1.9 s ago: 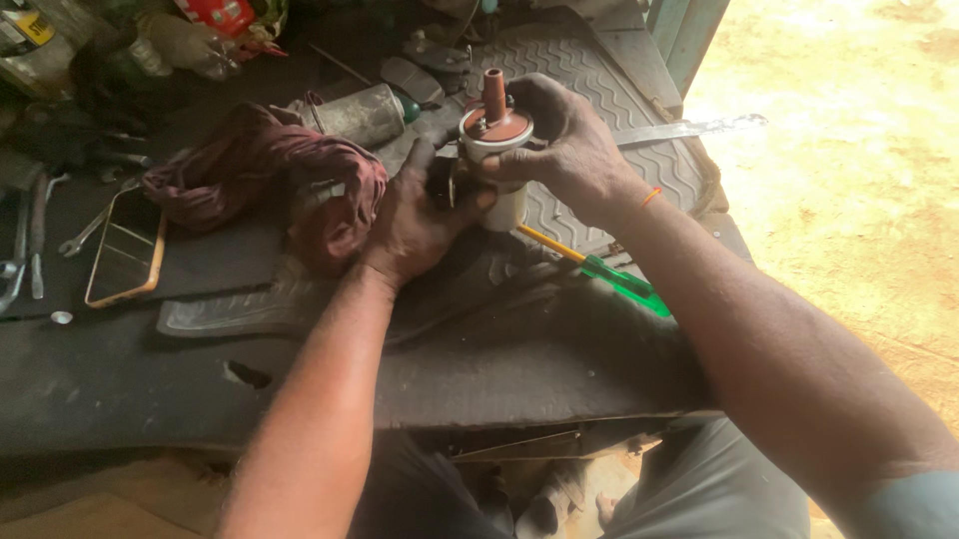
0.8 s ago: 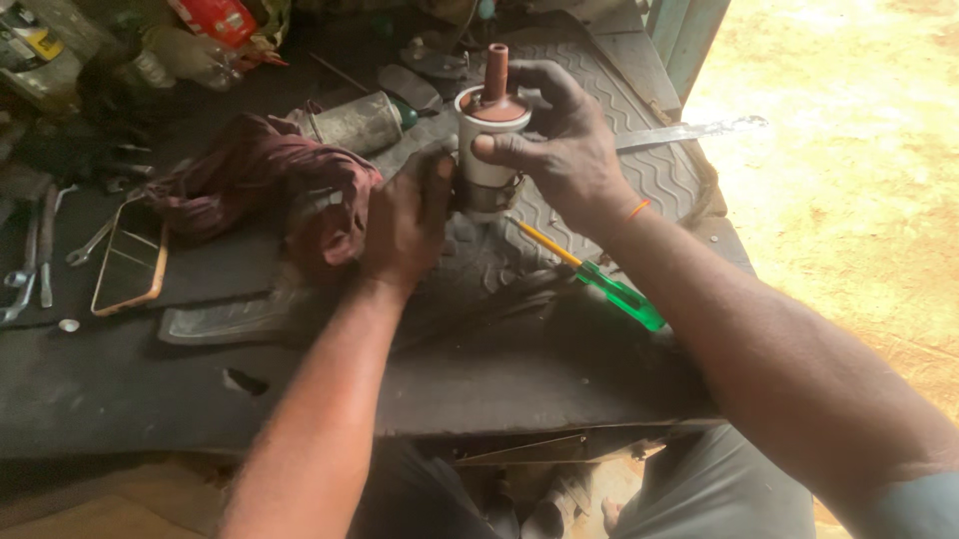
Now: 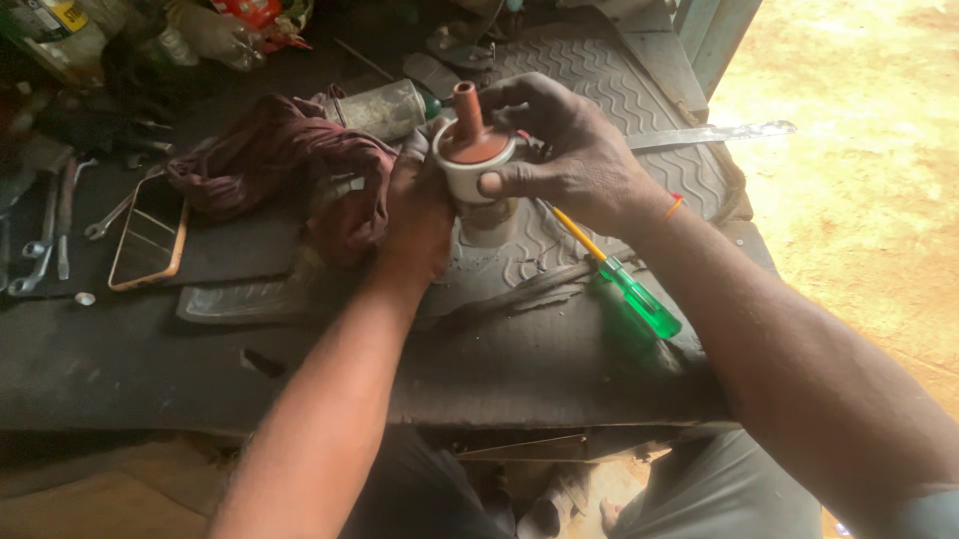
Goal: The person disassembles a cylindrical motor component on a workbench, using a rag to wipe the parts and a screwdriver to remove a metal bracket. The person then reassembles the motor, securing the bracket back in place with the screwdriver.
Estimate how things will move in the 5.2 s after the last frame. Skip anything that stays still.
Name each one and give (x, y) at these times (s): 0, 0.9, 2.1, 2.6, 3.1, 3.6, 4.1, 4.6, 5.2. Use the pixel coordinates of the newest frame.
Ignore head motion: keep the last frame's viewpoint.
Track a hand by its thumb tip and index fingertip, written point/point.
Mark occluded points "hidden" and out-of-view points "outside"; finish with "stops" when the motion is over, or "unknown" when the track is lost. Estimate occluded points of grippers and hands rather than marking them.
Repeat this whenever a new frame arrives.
white cylindrical ignition coil with brown cap and metal bracket: (479, 172) (466, 153) (454, 155) (435, 155) (429, 153) (429, 150) (445, 143) (467, 130) (478, 118)
left hand: (439, 137)/(459, 121) (477, 163)/(463, 107) (436, 147)/(481, 121) (398, 141)/(455, 113) (337, 123)/(430, 95) (324, 108)/(426, 83) (389, 113)/(461, 112) (455, 158)/(483, 131) (476, 163)/(476, 119)
right hand: (485, 188)/(481, 105) (532, 121)/(533, 65) (526, 172)/(537, 135) (505, 180)/(484, 103) (491, 200)/(489, 164) (478, 198)/(475, 159) (478, 185)/(483, 137) (503, 159)/(510, 107) (500, 154)/(512, 106)

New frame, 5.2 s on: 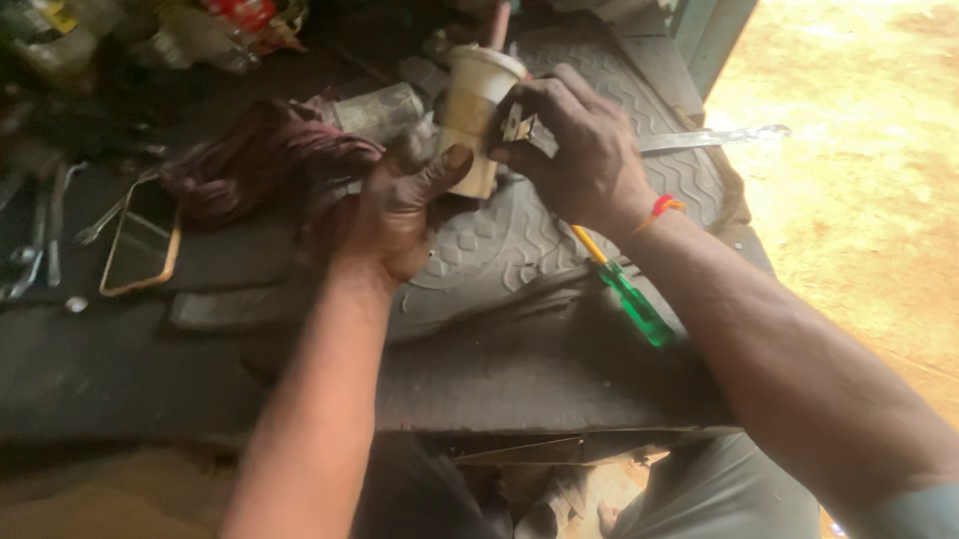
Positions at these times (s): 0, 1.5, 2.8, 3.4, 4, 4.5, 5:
white cylindrical ignition coil with brown cap and metal bracket: (475, 117) (471, 120) (443, 131) (457, 142) (438, 148) (434, 142) (427, 156)
screwdriver with green handle and yellow shaft: (605, 266) (605, 266) (605, 266) (605, 266) (605, 266) (605, 266) (610, 234)
left hand: (474, 163)/(473, 118) (461, 162)/(455, 119) (395, 124)/(435, 109) (434, 153)/(434, 119) (444, 183)/(423, 141) (432, 173)/(426, 143) (397, 178)/(416, 157)
right hand: (498, 154)/(510, 104) (475, 170)/(493, 129) (465, 213)/(472, 114) (487, 202)/(480, 138) (472, 201)/(467, 141) (503, 184)/(500, 129) (567, 312)/(560, 257)

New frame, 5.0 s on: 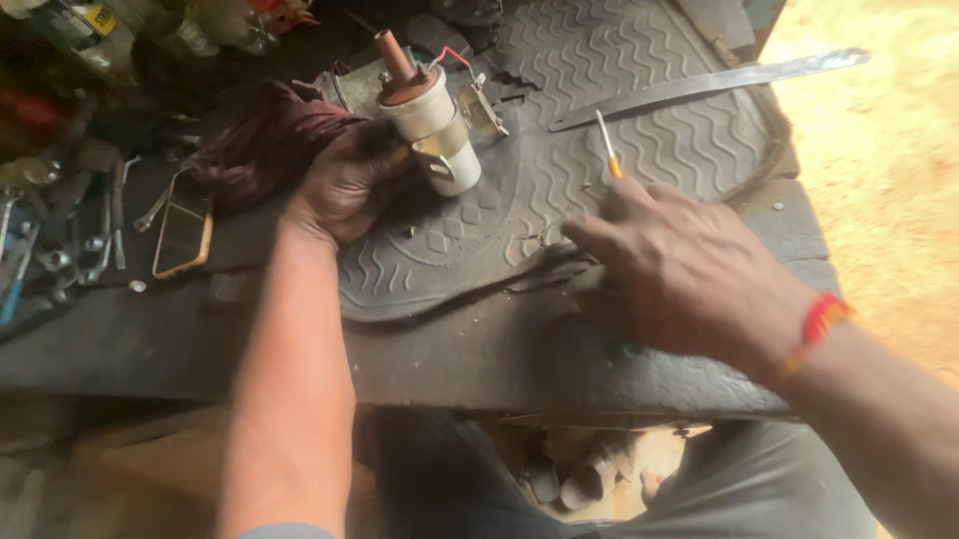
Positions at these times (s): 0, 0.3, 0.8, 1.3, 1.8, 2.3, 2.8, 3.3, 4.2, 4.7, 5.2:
white cylindrical ignition coil with brown cap and metal bracket: (432, 127) (428, 148) (430, 145) (434, 153) (433, 153) (435, 156) (436, 153) (434, 155) (443, 140) stops
screwdriver with green handle and yellow shaft: (626, 202) (638, 221) (605, 227) (615, 231) (602, 236) (599, 241) (597, 235) (595, 241) (605, 217) (594, 201) (601, 207)
left hand: (400, 154)/(422, 129) (405, 179)/(413, 146) (411, 181)/(415, 143) (421, 190)/(421, 149) (425, 194)/(425, 152) (427, 199)/(426, 160) (427, 196)/(426, 162) (427, 198)/(424, 157) (439, 180)/(439, 147) (434, 173)/(437, 139) (435, 174)/(438, 135)
right hand: (579, 291)/(578, 228) (672, 291)/(638, 209) (629, 251)/(618, 217) (637, 254)/(623, 220) (621, 254)/(608, 217) (619, 260)/(607, 223) (616, 255)/(603, 214) (613, 269)/(603, 225) (626, 241)/(621, 213) (609, 223)/(606, 198) (617, 225)/(623, 199)

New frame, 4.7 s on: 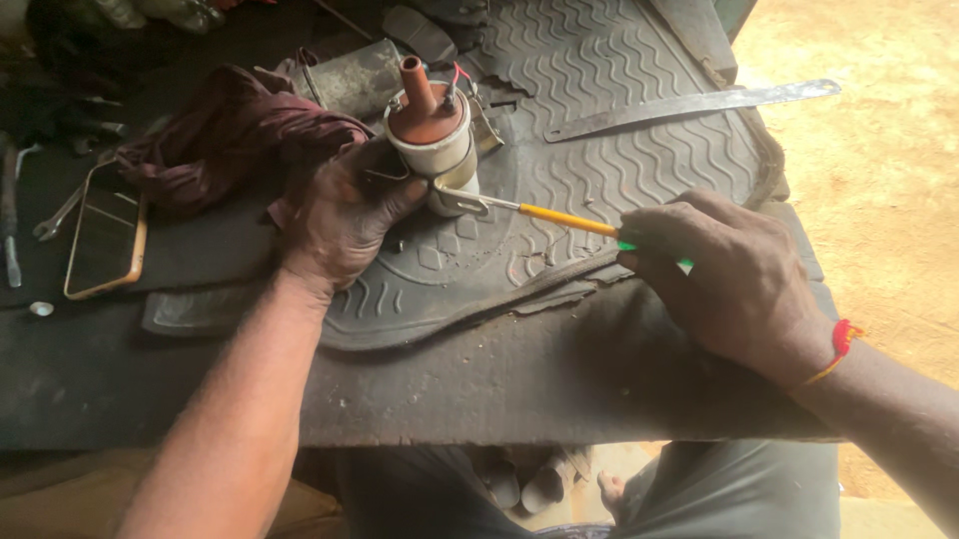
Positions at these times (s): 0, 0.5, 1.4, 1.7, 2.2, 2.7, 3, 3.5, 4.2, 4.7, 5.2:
right hand: (628, 256)/(629, 229) (633, 257)/(642, 231) (629, 255)/(642, 237) (628, 250)/(640, 228) (629, 253)/(640, 228) (633, 254)/(641, 227) (631, 254)/(640, 228) (634, 257)/(645, 234) stops

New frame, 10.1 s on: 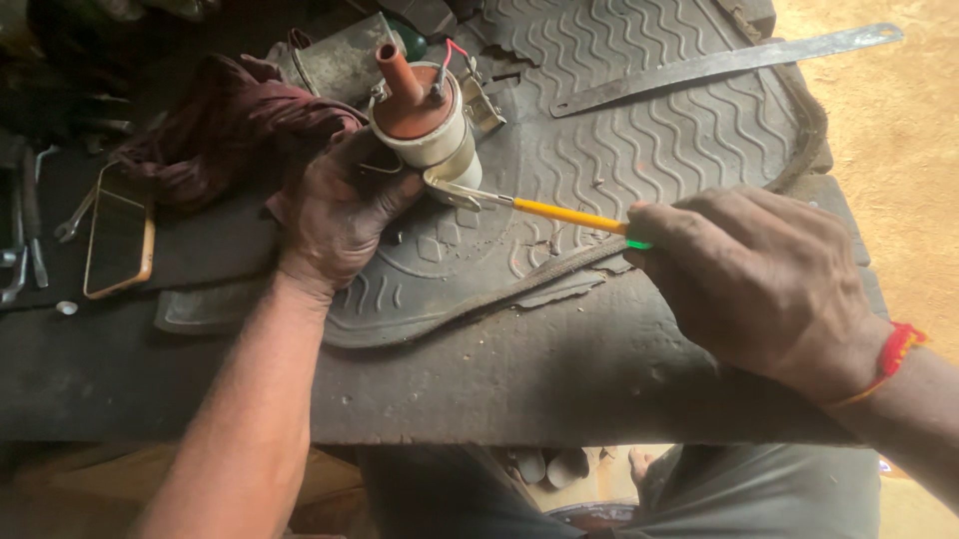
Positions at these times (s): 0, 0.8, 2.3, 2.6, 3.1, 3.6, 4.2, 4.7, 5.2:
white cylindrical ignition coil with brown cap and metal bracket: (426, 133) (430, 136) (519, 164) (519, 169) (490, 176) (551, 147) (555, 166) (556, 170) (550, 164)
screwdriver with green handle and yellow shaft: (626, 228) (636, 226) hidden hidden hidden (697, 220) stops
left hand: (425, 181)/(417, 133) (426, 178)/(409, 126) (463, 254)/(418, 175) (455, 226)/(409, 131) (482, 231)/(426, 170) (541, 230)/(496, 188) (499, 152)/(513, 107) (468, 124)/(484, 116) (311, 54)/(302, 46)
right hand: (635, 255)/(643, 221) (642, 247)/(654, 224) (553, 236)/(566, 145) (571, 246)/(572, 146) (582, 160)/(589, 103) (601, 80)/(583, 28) (609, 95)/(589, 49) (616, 96)/(609, 41) (617, 78)/(616, 34)

